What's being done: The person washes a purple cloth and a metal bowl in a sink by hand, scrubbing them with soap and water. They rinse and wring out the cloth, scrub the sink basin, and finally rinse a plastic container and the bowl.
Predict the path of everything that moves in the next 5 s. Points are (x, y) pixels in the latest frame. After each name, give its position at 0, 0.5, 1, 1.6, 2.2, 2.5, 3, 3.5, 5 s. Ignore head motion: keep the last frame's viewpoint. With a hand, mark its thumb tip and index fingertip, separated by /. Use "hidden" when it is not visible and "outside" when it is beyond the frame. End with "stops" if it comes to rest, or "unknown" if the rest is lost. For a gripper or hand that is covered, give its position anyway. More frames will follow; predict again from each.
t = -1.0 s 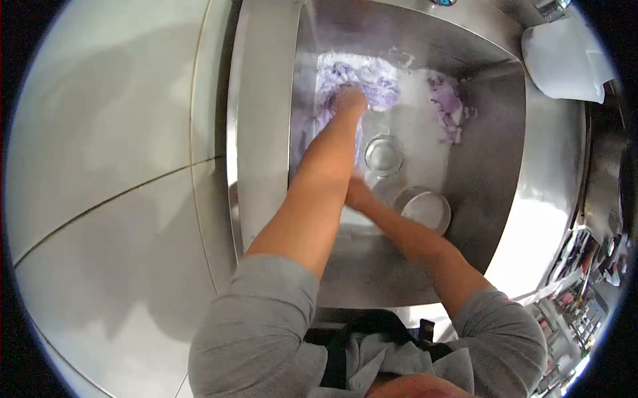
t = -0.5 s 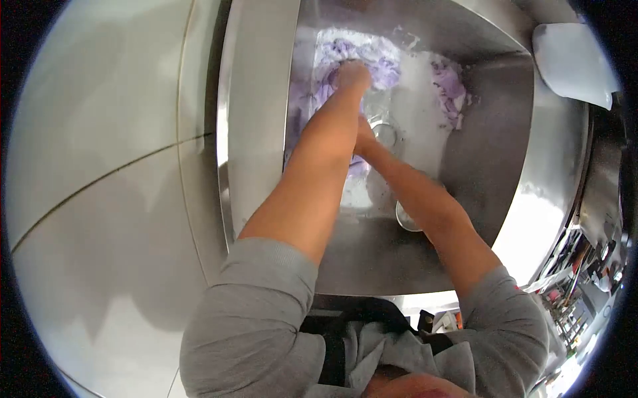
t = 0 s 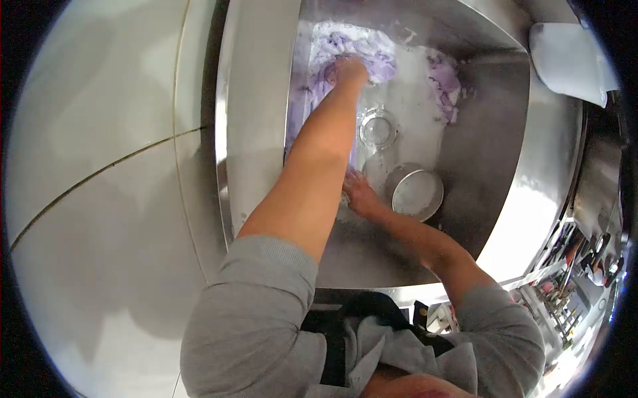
soapy light purple cloth: (334, 64) (334, 64) (337, 70) (341, 88) (337, 86) (338, 80) (450, 74) (465, 106) (465, 106)
small scrub brush: (346, 195) (349, 193) (350, 189) (321, 142) (412, 158) (428, 151) (436, 227) (440, 241) (443, 237)
white cut-open plastic jug: (569, 62) (569, 62) (569, 62) (569, 62) (569, 62) (569, 62) (569, 62) (572, 67) (394, 136)
left hand: (362, 68)/(355, 65) (361, 69)/(357, 66) (358, 85)/(354, 76) (346, 166)/(318, 161) (364, 104)/(338, 81) (350, 114)/(344, 105) (536, 108)/(544, 93) unknown
right hand: (346, 185)/(340, 173) (353, 191)/(348, 180) (356, 191)/(348, 178) (335, 121)/(323, 110) (411, 167)/(422, 143) (423, 165)/(433, 142) (430, 242)/(444, 215) (432, 256)/(440, 233) (441, 253)/(447, 230)

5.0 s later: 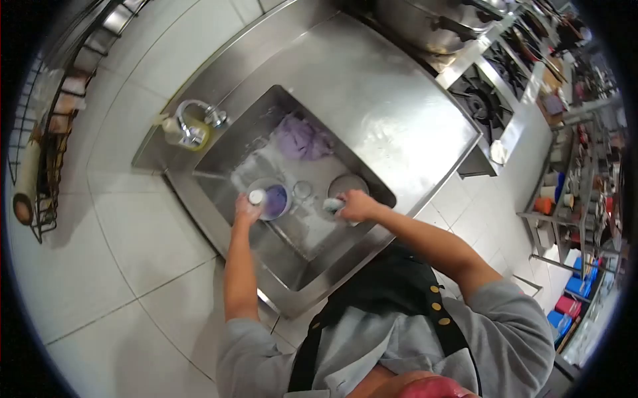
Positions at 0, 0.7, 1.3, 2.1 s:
small scrub brush: (334, 205) (336, 206) (359, 210) (336, 206)
blue-violet cloth: (274, 200) (273, 196) (273, 194) (309, 240)
left hand: (264, 206)/(256, 195) (281, 199)/(270, 197) (271, 195)/(266, 186) (311, 240)/(300, 231)
right hand: (339, 212)/(339, 198) (338, 214)/(336, 201) (361, 219)/(358, 202) (344, 209)/(342, 197)

